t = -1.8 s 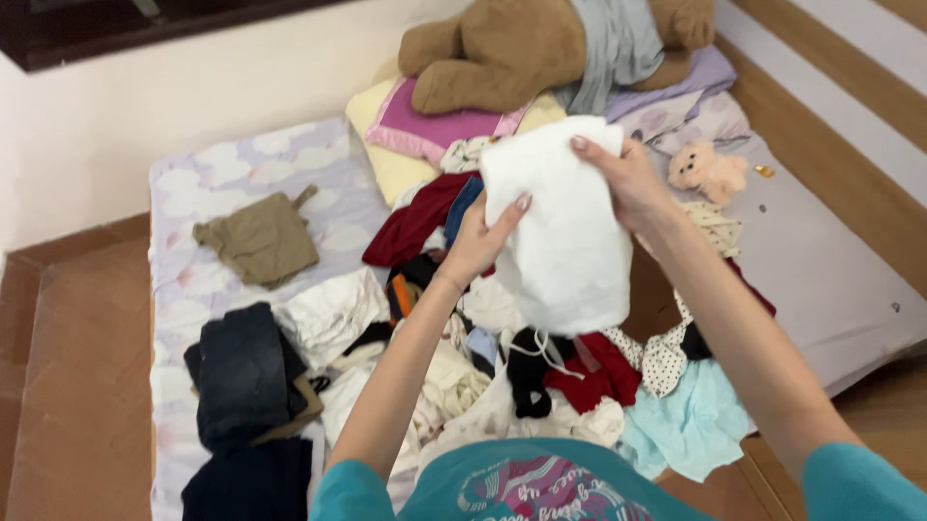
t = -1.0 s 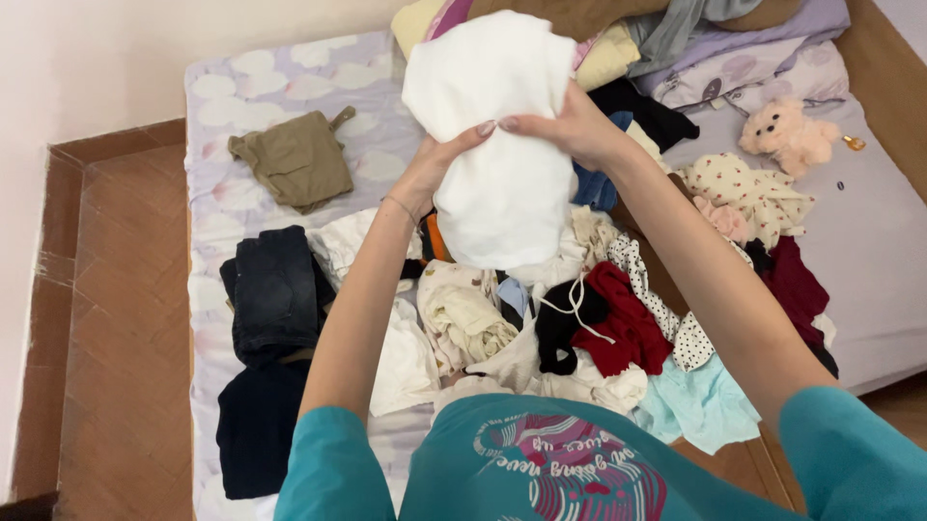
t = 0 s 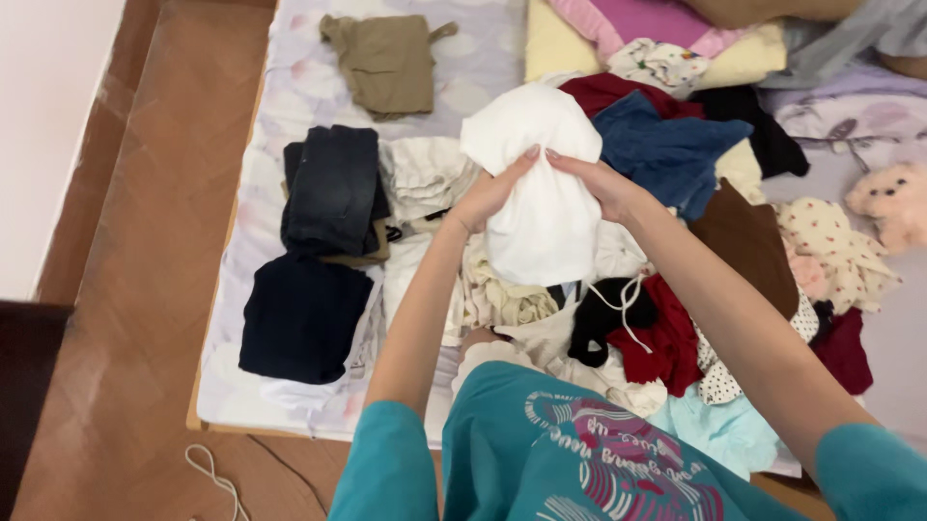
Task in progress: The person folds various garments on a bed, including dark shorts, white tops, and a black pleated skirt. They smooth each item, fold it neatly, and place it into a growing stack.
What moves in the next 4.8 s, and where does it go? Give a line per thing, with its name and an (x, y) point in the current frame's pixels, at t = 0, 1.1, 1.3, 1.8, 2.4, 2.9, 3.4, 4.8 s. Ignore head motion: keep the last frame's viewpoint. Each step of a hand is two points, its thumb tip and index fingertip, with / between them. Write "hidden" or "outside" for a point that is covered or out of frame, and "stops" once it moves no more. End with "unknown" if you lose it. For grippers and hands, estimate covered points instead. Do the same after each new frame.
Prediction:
white folded top: (536, 185) (415, 226) (405, 211) (417, 200) (416, 243) (419, 244) (418, 241) (454, 256)
cream ruffled top: (510, 301) (510, 301) (510, 301) (510, 301) (510, 301) (510, 301) (510, 301) (498, 270)
left hand: (533, 152)/(530, 151) (433, 238)/(431, 239) (427, 233)/(423, 236) (428, 225)/(430, 234) (422, 274)/(395, 266) (415, 272)/(397, 274) (413, 271)/(397, 269) (476, 245)/(476, 242)
right hand: (551, 155)/(539, 159) (457, 243)/(451, 238) (450, 240)/(448, 238) (453, 229)/(453, 235) (438, 275)/(450, 254) (441, 276)/(452, 264) (434, 290)/(450, 275) (535, 255)/(545, 236)

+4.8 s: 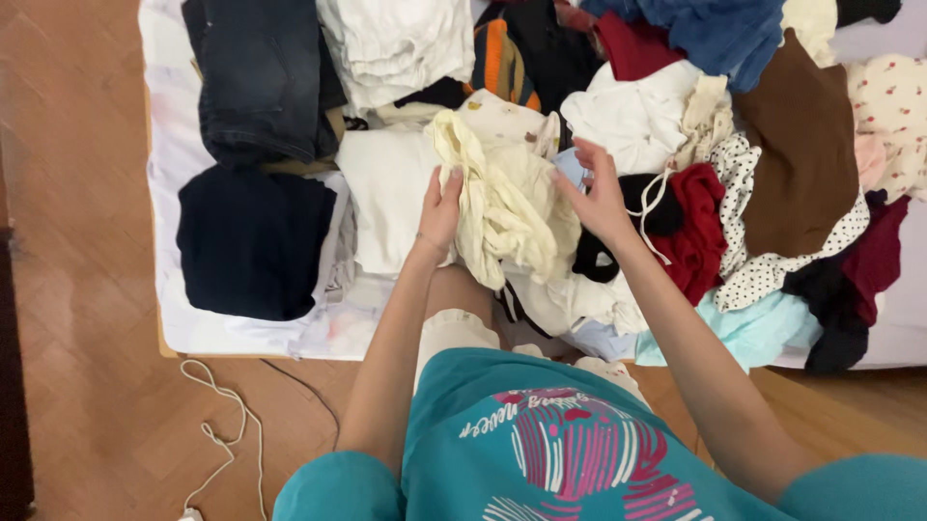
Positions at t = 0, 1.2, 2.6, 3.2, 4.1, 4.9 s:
cream ruffled top: (495, 203) (666, 124) (652, 248) (595, 302) (653, 293) (770, 24)
left hand: (462, 170)/(461, 161) (403, 156)/(348, 129) (375, 292)/(351, 269) (422, 280)/(403, 282) (618, 264)/(695, 157) (530, 136)/(604, 83)

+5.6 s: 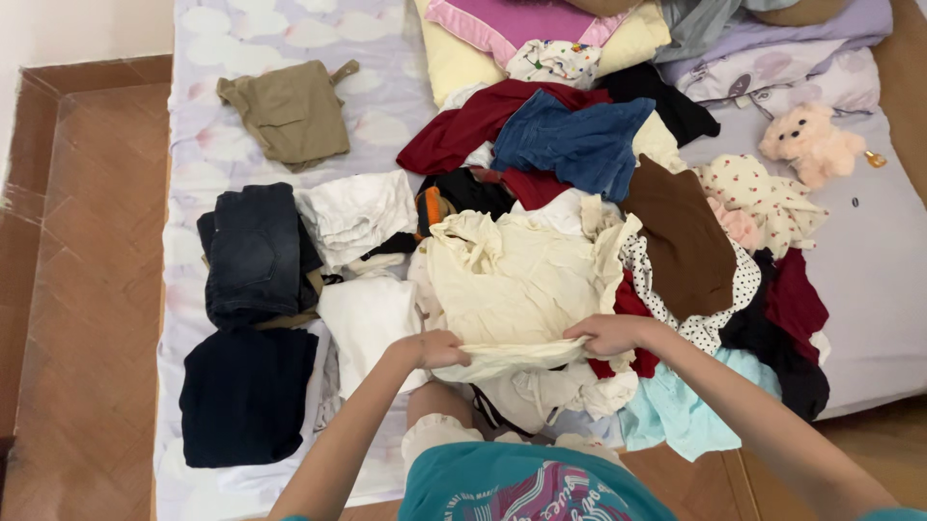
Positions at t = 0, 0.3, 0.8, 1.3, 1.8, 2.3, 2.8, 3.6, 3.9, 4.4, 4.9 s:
cream ruffled top: (521, 289) (521, 277) (502, 258) (547, 244) (513, 231) (495, 213) (483, 239) (294, 215) (204, 220) (163, 216) (194, 229)
left hand: (465, 363)/(457, 363) (474, 301)/(478, 287) (462, 273)/(427, 299) (550, 313)/(558, 291) (492, 235)/(505, 239) (494, 230)/(491, 211) (482, 246)/(500, 241) (325, 213)/(313, 203) (223, 217)/(232, 221) (228, 188)/(181, 167) (260, 217)/(238, 193)
right hand: (591, 348)/(564, 347) (600, 314)/(581, 312) (541, 286)/(534, 248) (532, 290)/(524, 274) (542, 288)/(517, 264) (560, 181)/(545, 168) (524, 182)/(496, 184) (381, 182)/(370, 191) (291, 197)/(279, 214) (266, 204)/(262, 200) (249, 238)/(243, 213)

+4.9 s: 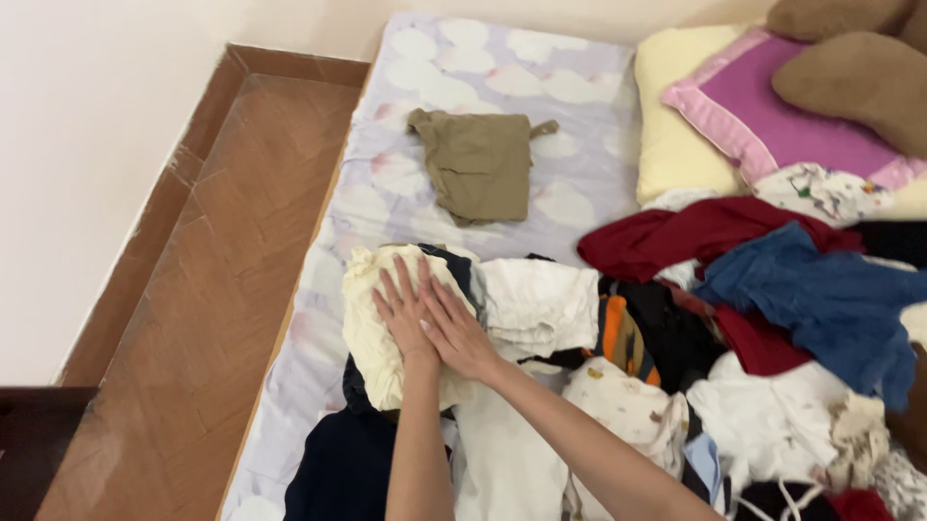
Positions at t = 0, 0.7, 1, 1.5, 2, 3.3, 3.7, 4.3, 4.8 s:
cream ruffled top: (398, 327) (397, 323) (395, 316) (401, 308) (401, 310) (442, 460) stops
black pleated leather skirt: (674, 330) (674, 330) (674, 330) (674, 330) (669, 319) outside outside outside outside
left hand: (430, 285)/(418, 254) (420, 284)/(406, 248) (426, 285)/(402, 251) (425, 286)/(402, 254) (423, 287)/(399, 254) outside (868, 450)/outside outside outside
right hand: (424, 321)/(423, 286) (431, 310)/(427, 279) (453, 321)/(449, 285) (657, 363)/(678, 333) (677, 358)/(691, 355) unknown

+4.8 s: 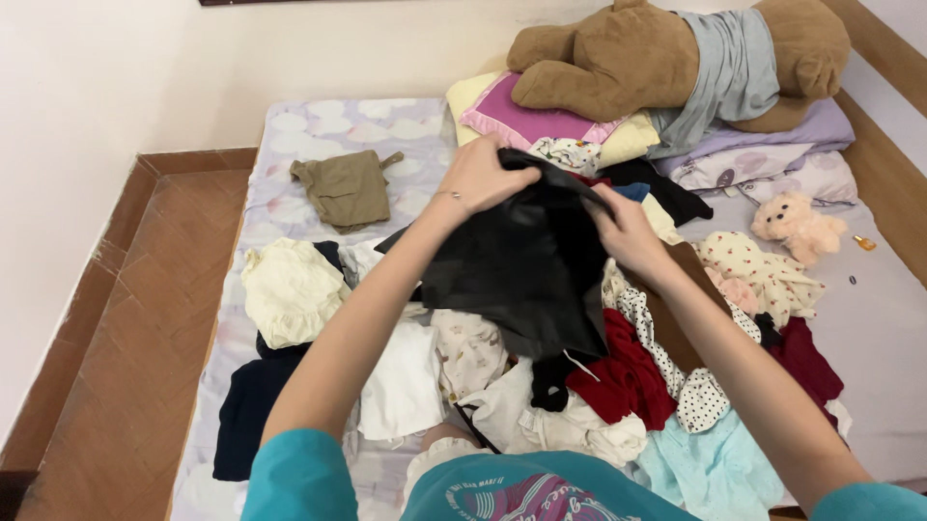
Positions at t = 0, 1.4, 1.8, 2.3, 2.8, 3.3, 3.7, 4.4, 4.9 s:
black pleated leather skirt: (519, 260) (526, 277) (527, 303) (514, 310) (541, 254) (552, 258) (536, 257) (511, 247) (505, 282)
left hand: (533, 175)/(506, 156) (416, 238)/(444, 248) (448, 232)/(437, 236) (535, 228)/(521, 222) (505, 256)/(434, 159) (503, 220)/(505, 218) (474, 243)/(482, 227) (467, 187)/(495, 199) (460, 213)/(497, 227)
right hand: (583, 206)/(576, 197) (689, 230)/(652, 244) (667, 225)/(676, 220) (547, 253)/(561, 218) (584, 208)/(591, 177) (660, 225)/(596, 223) (591, 245)/(577, 219) (525, 215)/(511, 212) (499, 251)/(495, 231)

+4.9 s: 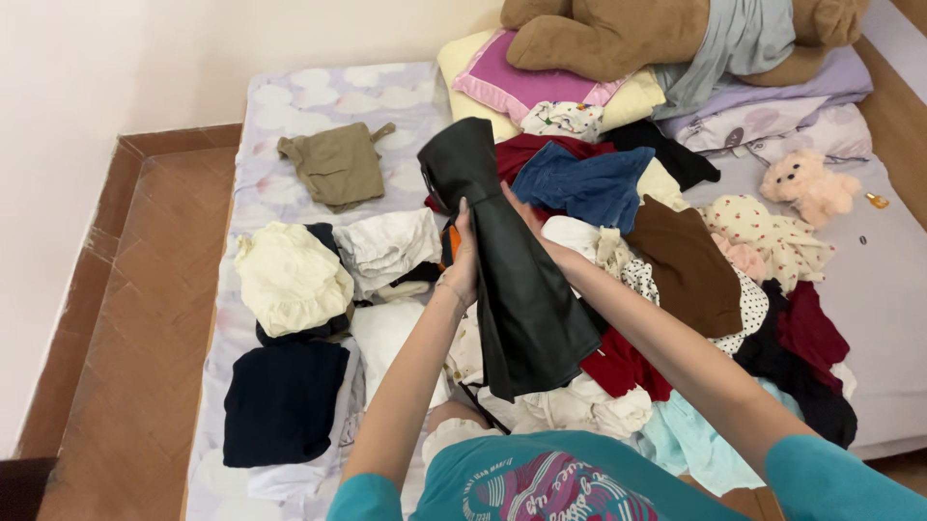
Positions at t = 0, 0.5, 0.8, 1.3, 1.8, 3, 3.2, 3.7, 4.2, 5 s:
black pleated leather skirt: (510, 268) (502, 250) (496, 248) (447, 252) (460, 268) (436, 314) (436, 307) (443, 295) (430, 245) (397, 243)
left hand: (459, 199)/(499, 209) (483, 206)/(472, 212) (476, 210)/(481, 206) (419, 219)/(422, 217) (443, 232)/(449, 231) (417, 283)/(418, 282) (418, 280)/(418, 280) (420, 264)/(424, 267) (412, 242)/(411, 241) (382, 230)/(372, 242)
right hand: (502, 232)/(497, 211) (509, 255)/(506, 248) (510, 250)/(507, 239) (493, 290)/(486, 282) (476, 274)/(473, 264) (447, 309)/(449, 301) (447, 306)/(447, 300) (451, 294)/(453, 282) (437, 242)/(440, 231) (412, 259)/(422, 250)

